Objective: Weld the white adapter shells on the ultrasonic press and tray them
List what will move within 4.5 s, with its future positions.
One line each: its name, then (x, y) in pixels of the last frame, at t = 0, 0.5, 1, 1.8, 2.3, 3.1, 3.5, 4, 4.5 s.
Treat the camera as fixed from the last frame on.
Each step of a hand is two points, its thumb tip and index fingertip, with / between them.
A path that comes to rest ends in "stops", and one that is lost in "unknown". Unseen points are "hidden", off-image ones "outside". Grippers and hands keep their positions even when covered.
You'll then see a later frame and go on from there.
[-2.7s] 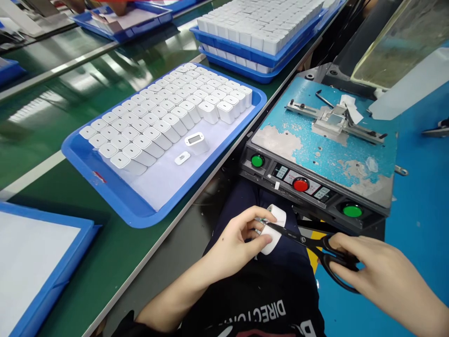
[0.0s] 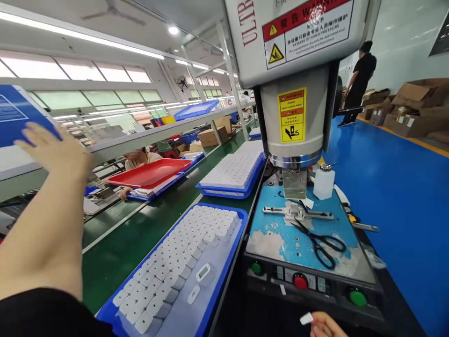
small white tape strip: hidden (298, 336) (353, 286) (322, 305) (316, 319) (309, 335) (309, 331) (305, 330) (306, 329)
clear plastic film piece: hidden hidden (321, 254) outside outside (305, 323) stops
left hand: (114, 149)/(120, 155) (291, 270)/(293, 251) (327, 260)/(326, 256) outside (291, 319)/(302, 332) (301, 327)/(299, 328) (302, 328)/(303, 330) stops

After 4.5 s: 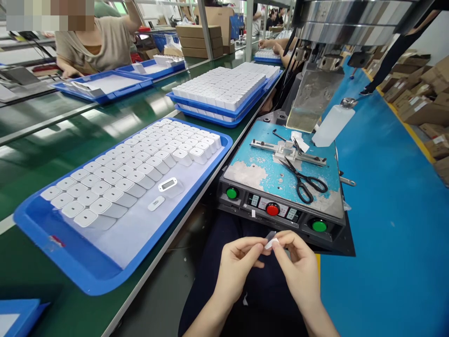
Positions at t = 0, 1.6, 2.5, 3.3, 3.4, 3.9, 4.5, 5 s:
small white tape strip: (270, 243) (271, 240) (260, 240) (262, 237) stops
clear plastic film piece: (271, 238) (267, 237) (260, 237) (261, 237) (261, 234) stops
right hand: (273, 243)/(274, 251) (271, 247)/(277, 249) (265, 237)/(264, 245) (268, 233)/(267, 233) (270, 234)/(271, 227) (265, 241)/(261, 240) stops

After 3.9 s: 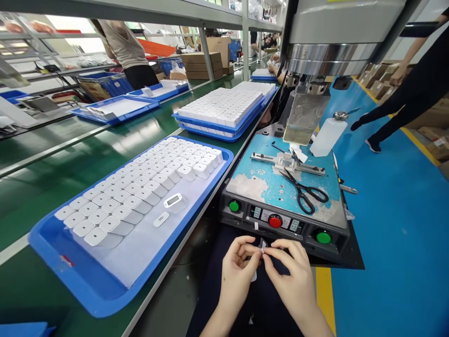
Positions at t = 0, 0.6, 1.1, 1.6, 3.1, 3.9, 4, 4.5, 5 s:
small white tape strip: (264, 248) (264, 249) (264, 248) (266, 249) (267, 246) (268, 260) (268, 266) hidden hidden
left hand: (261, 250)/(254, 242) (262, 254)/(256, 245) (261, 257)/(258, 247) (263, 258)/(259, 248) (266, 255)/(258, 249) (257, 249)/(250, 247) (256, 249)/(250, 247) (262, 255)/(257, 255) (262, 254)/(257, 256)
right hand: (269, 254)/(265, 253) (271, 252)/(267, 255) (271, 254)/(266, 255) (274, 255)/(269, 259) (273, 255)/(269, 258) (278, 259)/(279, 265) (275, 260)/(273, 262) (273, 257)/(268, 258) (273, 257)/(267, 260)

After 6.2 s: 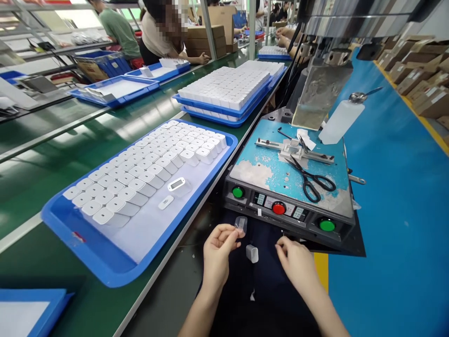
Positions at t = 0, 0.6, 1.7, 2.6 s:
clear plastic film piece: (241, 226) (231, 240) (258, 227) (231, 225)
white adapter shell: (252, 253) (262, 251) (254, 183) (125, 230)
left hand: (239, 231)/(234, 231) (229, 245)/(226, 246) (256, 233)/(253, 231) (215, 239)/(221, 231)
right hand: (282, 247)/(276, 243) (266, 257)/(265, 239) (259, 193)/(258, 176) (240, 209)/(242, 227)

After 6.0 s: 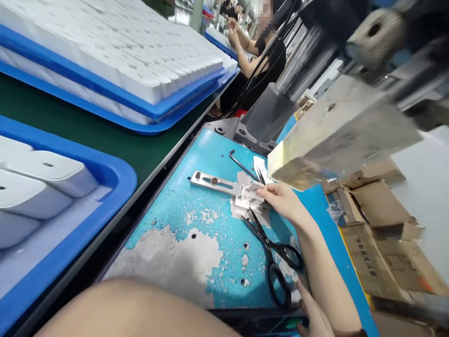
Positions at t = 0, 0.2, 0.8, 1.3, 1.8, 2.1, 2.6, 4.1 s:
clear plastic film piece: (253, 190) (254, 189) (262, 185) (260, 185) (260, 185) (261, 183) (261, 183) (254, 191)
right hand: (256, 191)/(263, 202) (256, 191)/(260, 202) (270, 187)/(272, 199) (270, 187)/(267, 197) (263, 190)/(262, 198) (265, 188)/(263, 194) (266, 186)/(262, 186) (263, 199)/(260, 203)

